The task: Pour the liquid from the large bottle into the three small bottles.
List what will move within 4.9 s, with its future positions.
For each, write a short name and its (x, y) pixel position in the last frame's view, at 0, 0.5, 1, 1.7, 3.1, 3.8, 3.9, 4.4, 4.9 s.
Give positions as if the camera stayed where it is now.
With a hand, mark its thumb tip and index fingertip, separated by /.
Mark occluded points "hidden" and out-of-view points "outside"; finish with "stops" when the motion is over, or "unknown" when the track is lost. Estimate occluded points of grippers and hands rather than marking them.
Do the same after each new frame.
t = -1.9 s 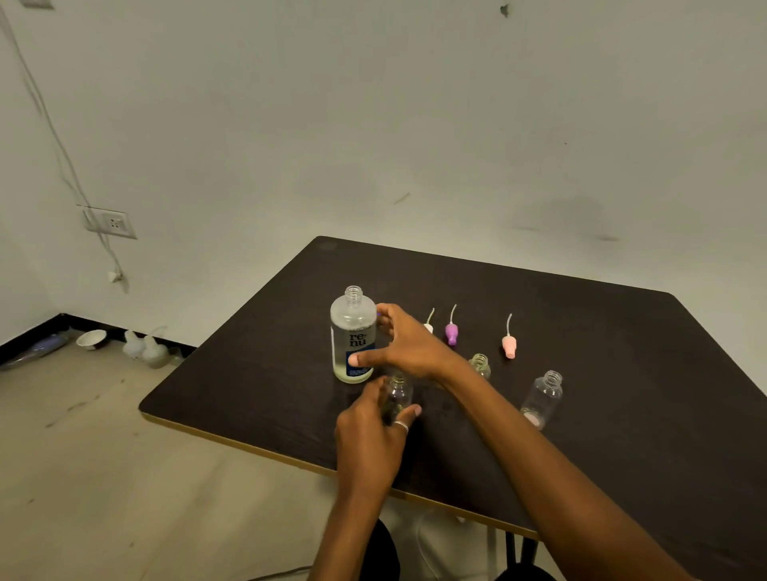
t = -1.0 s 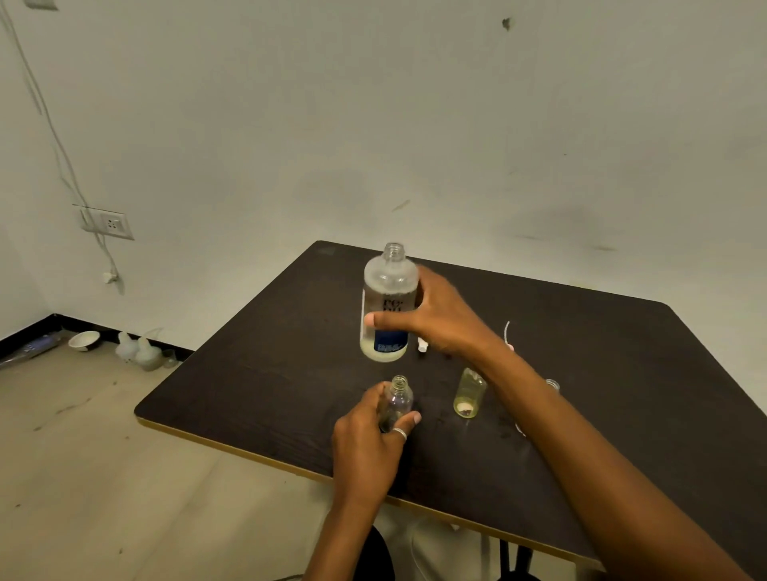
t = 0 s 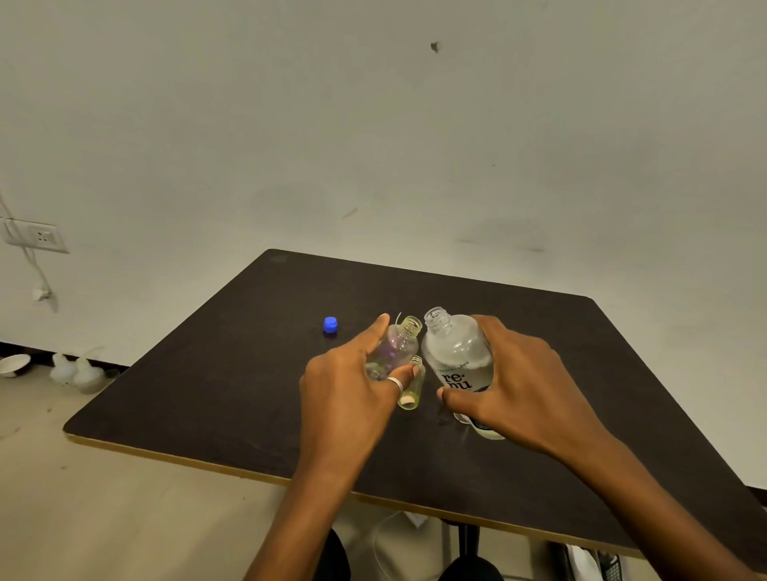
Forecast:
large clear bottle with blue label: (465, 369) (470, 350) (468, 342) (467, 338) stops
right hand: (434, 392)/(458, 318) (450, 379)/(462, 303) (456, 367)/(462, 295) (460, 361)/(461, 287) (462, 359)/(459, 287) stops

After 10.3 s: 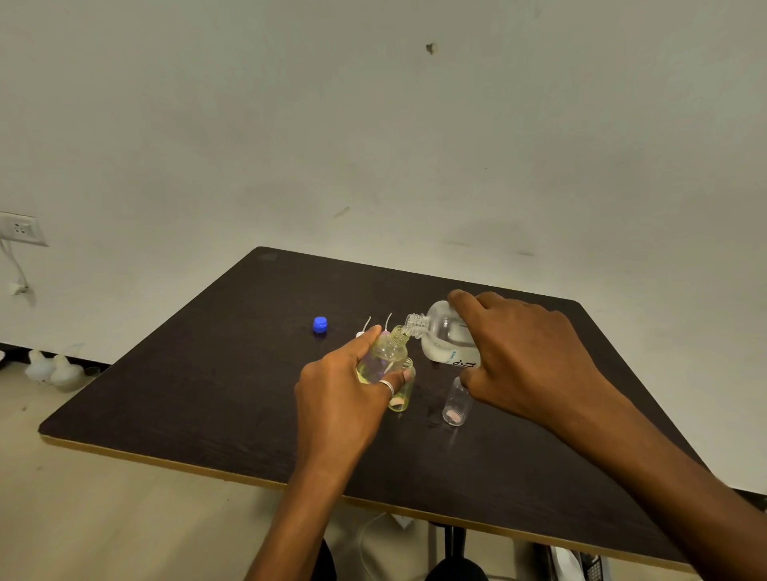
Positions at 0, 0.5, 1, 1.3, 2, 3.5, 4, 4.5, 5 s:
large clear bottle with blue label: (457, 334) (457, 334) (457, 332) (457, 332) (455, 361) (493, 381) (490, 383) (490, 383) (484, 368)
small clear bottle: (383, 356) (384, 356) (383, 355) (384, 355) (386, 350) (350, 364) stops
small yellowish bottle: (401, 391) (401, 391) (401, 391) (401, 391) (401, 391) (401, 391) (401, 391) (402, 375) (401, 338)
left hand: (403, 367)/(370, 319) (404, 368)/(370, 319) (409, 367)/(373, 322) (410, 366)/(375, 322) (408, 363)/(377, 321) (357, 385)/(304, 347) (424, 396)/(389, 350) (417, 386)/(398, 360) (418, 359)/(392, 314)
right hand: (459, 356)/(448, 288) (456, 356)/(448, 287) (457, 355)/(448, 285) (457, 355)/(449, 286) (431, 379)/(448, 320) (464, 389)/(491, 338) (461, 391)/(488, 338) (459, 392)/(486, 338) (456, 381)/(484, 323)

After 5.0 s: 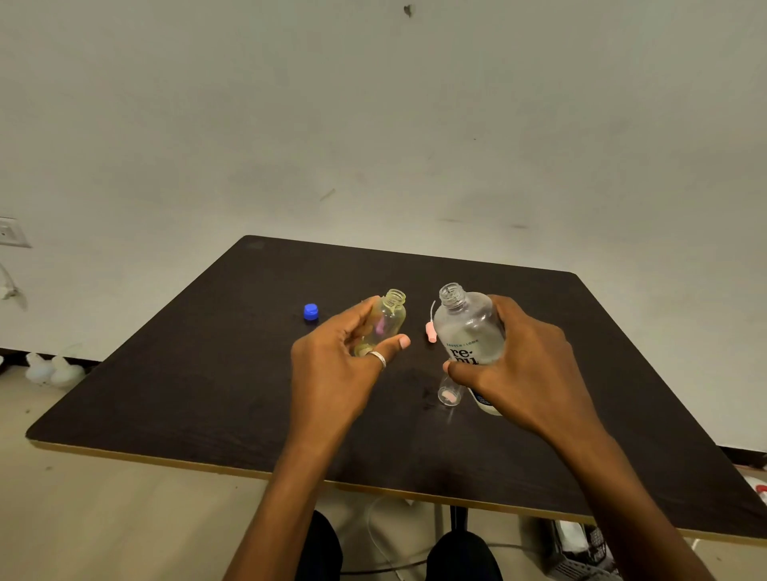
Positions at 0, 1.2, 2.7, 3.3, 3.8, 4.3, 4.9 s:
large clear bottle with blue label: (473, 347) (462, 312) (465, 308) stops
right hand: (445, 362)/(472, 301) (456, 342)/(464, 272) (479, 345)/(473, 273) (487, 346)/(475, 270) stops

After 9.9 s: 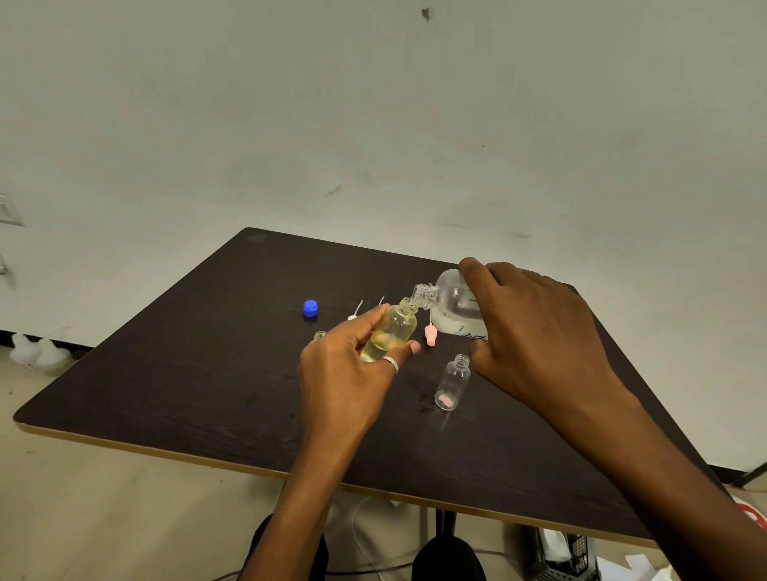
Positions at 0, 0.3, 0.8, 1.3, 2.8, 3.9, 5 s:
left hand: (416, 342)/(386, 300) (416, 343)/(389, 299) (416, 343)/(389, 300) (414, 343)/(386, 300) (416, 344)/(388, 300) (419, 345)/(403, 305) (419, 345)/(390, 302)

